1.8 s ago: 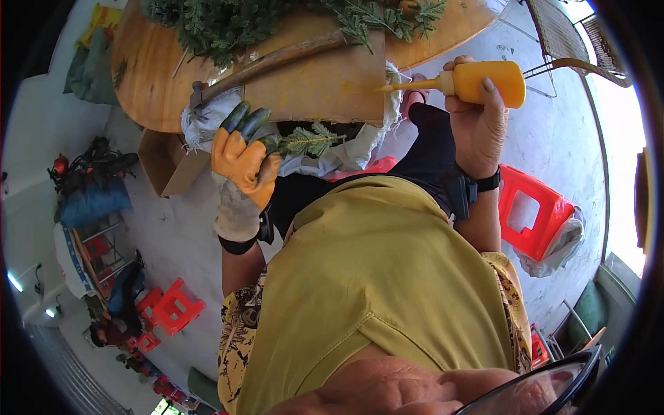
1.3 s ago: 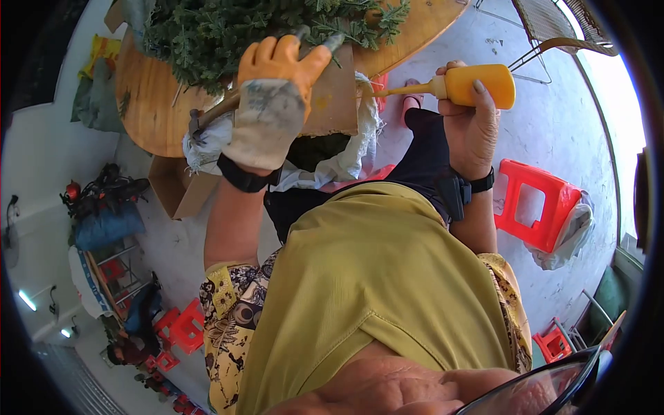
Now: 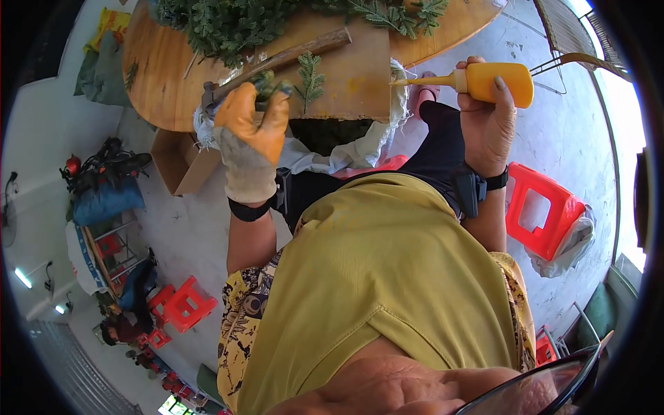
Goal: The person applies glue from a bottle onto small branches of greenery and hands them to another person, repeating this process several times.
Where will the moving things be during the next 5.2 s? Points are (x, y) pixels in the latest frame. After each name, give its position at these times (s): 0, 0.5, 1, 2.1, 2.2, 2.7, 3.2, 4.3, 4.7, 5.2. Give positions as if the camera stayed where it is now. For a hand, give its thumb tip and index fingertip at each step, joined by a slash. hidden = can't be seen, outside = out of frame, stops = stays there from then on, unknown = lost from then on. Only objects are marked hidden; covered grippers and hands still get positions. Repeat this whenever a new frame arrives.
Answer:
yellow glue squeeze bottle: (491, 83) (497, 85) (479, 90) (450, 92) (452, 92) (461, 91) (466, 92) (506, 97) (500, 97) (457, 99)
small green fir sprig: (309, 80) (306, 81) (308, 119) (322, 136) (323, 136) (325, 135) (323, 137) hidden hidden hidden
small green fir sprig: hidden hidden hidden hidden hidden hidden hidden hidden (319, 39) (321, 139)
left hand: (285, 93)/(271, 88) (296, 92)/(300, 95) (297, 128)/(292, 107) (315, 129)/(313, 116) (312, 128)/(314, 116) (311, 126)/(315, 118) (309, 128)/(312, 121) (371, 15)/(372, 11) (284, 40)/(297, 27) (310, 127)/(317, 119)
right hand: (499, 79)/(479, 62) (504, 82)/(484, 64) (496, 89)/(462, 64) (461, 90)/(427, 73) (463, 90)/(430, 72) (468, 89)/(442, 70) (472, 89)/(450, 70) (510, 96)/(494, 79) (507, 95)/(489, 78) (473, 96)/(433, 77)

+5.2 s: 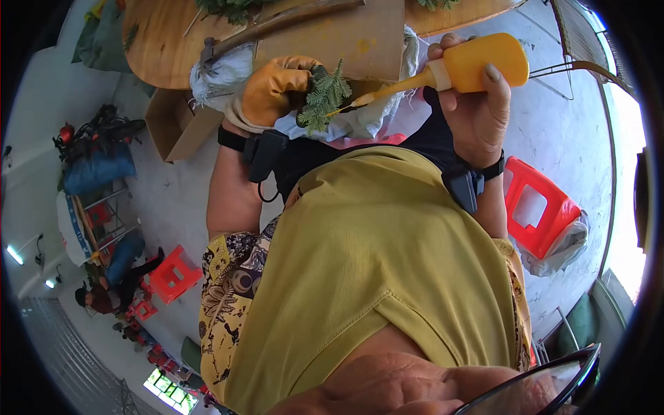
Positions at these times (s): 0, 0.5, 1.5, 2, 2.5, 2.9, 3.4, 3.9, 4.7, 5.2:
yellow glue squeeze bottle: (476, 65) (455, 64) (471, 61) (481, 62) (462, 28) (447, 17) (461, 28) (468, 42) (456, 45) (315, 89)
small green fir sprig: (325, 98) (333, 107) (333, 116) (326, 126) hidden hidden hidden hidden hidden hidden
left hand: (314, 84)/(322, 78) (319, 91)/(333, 85) (319, 95)/(331, 90) (315, 109)/(325, 112) (252, 161)/(262, 162) (258, 181)/(271, 178) (268, 176)/(278, 174) (264, 172)/(275, 173) (254, 174)/(266, 174) (255, 168)/(269, 169)
right hand: (493, 64)/(452, 41) (466, 60)/(432, 45) (479, 58)/(453, 40) (487, 65)/(467, 43) (473, 25)/(442, 5) (461, 16)/outside (469, 27)/(450, 7) (475, 41)/(450, 14) (454, 46)/(466, 24) (298, 67)/(334, 59)

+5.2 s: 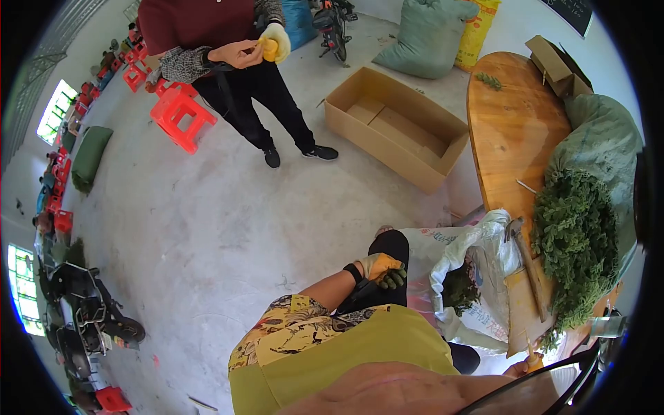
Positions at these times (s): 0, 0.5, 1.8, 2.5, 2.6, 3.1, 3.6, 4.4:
yellow glue squeeze bottle: (535, 364) (536, 370) (516, 396) (516, 394) (516, 395) (516, 399) (512, 405) (539, 377)
small green fir sprig: hidden hidden hidden hidden hidden hidden (557, 271) (527, 319)
left hand: (402, 263)/(403, 275) (403, 263)/(403, 275) (410, 321)/(425, 321) (507, 328)/(515, 318) (511, 312)/(511, 304) (551, 286)/(558, 270) (556, 268)/(554, 262) (519, 321)/(523, 318)
right hand: (544, 358)/(547, 372) (537, 380)/(544, 368) (519, 402)/(524, 387) (518, 401)/(523, 385) (519, 401)/(524, 386) (517, 406)/(522, 393) (513, 410)/(518, 400) (542, 382)/(547, 365)

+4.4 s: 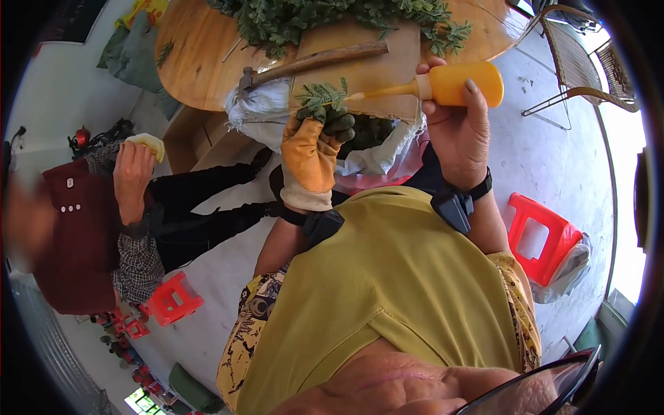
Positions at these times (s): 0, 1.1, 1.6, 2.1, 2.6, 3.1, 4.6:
yellow glue squeeze bottle: (459, 85) (455, 88) (459, 91) (463, 92) (462, 97) (468, 99) (476, 109)
small green fir sprig: (324, 98) (332, 98) (331, 102) (342, 106) (344, 108) (343, 107) (363, 120)
left hand: (315, 117)/(318, 105) (324, 117)/(328, 105) (324, 117)/(325, 104) (334, 119)/(337, 106) (337, 123)/(340, 110) (336, 123)/(341, 111) (349, 134)/(353, 124)
right hand: (471, 82)/(443, 62) (460, 83)/(441, 69) (463, 87)/(447, 74) (467, 89)/(450, 74) (465, 93)/(449, 78) (471, 96)/(457, 81) (481, 106)/(461, 86)

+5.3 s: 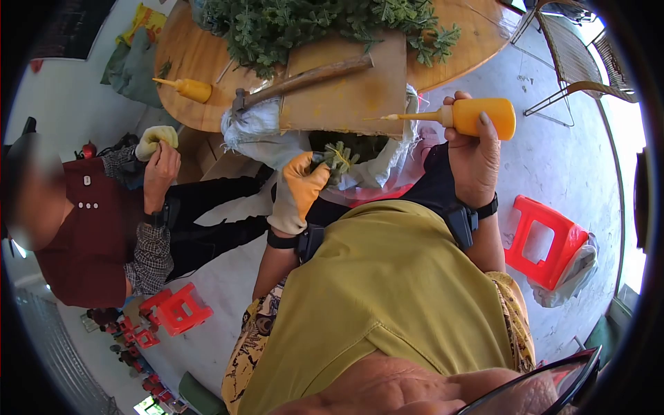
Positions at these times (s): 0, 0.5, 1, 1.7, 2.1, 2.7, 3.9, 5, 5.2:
yellow glue squeeze bottle: (477, 117) (488, 115) (494, 118) (497, 122) (494, 120) (487, 118) (466, 133) (473, 131) (477, 135)
small green fir sprig: hidden hidden (273, 67) (316, 92) (312, 93) (302, 110) (347, 165) (346, 163) (349, 169)
left hand: (327, 165)/(332, 161) (289, 47)/(268, 38) (265, 54)/(263, 54) (309, 105)/(299, 93) (314, 102)/(307, 91) (296, 117)/(299, 108) (333, 165)/(335, 150) (334, 162)/(335, 152) (337, 168)/(336, 156)
right hand: (482, 114)/(463, 96) (495, 112)/(476, 95) (500, 115)/(480, 99) (504, 117)/(482, 99) (501, 116)/(480, 99) (494, 114)/(471, 97) (484, 132)/(446, 109) (484, 127)/(456, 109) (492, 132)/(459, 112)

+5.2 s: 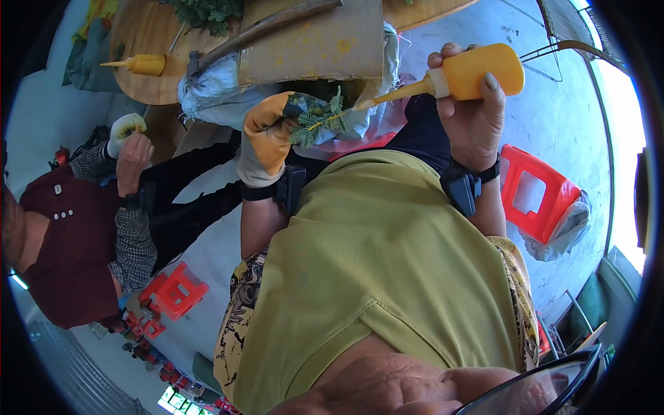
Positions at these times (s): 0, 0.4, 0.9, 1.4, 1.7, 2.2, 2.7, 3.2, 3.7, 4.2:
yellow glue squeeze bottle: (474, 75) (490, 86) (487, 67) (482, 61) (478, 55) (475, 53) (482, 53) (477, 56) stops
small green fir sprig: (320, 120) (329, 130) (337, 141) (346, 143) (349, 144) (351, 147) (348, 148) (353, 152) (359, 155) (353, 153)
left hand: (305, 120)/(304, 107) (301, 128)/(301, 115) (306, 131)/(315, 120) (323, 138)/(327, 127) (327, 138)/(329, 127) (328, 141)/(332, 130) (323, 140)/(328, 131) (324, 141)/(336, 131) (335, 145)/(341, 136) (331, 143)/(336, 133)
right hand: (494, 73)/(451, 48) (510, 90)/(479, 60) (510, 82)/(471, 34) (502, 71)/(475, 26) (499, 62)/(470, 20) (493, 55)/(460, 21) (501, 54)/(471, 26) (497, 56)/(465, 23) (501, 61)/(468, 27) (494, 61)/(462, 40)

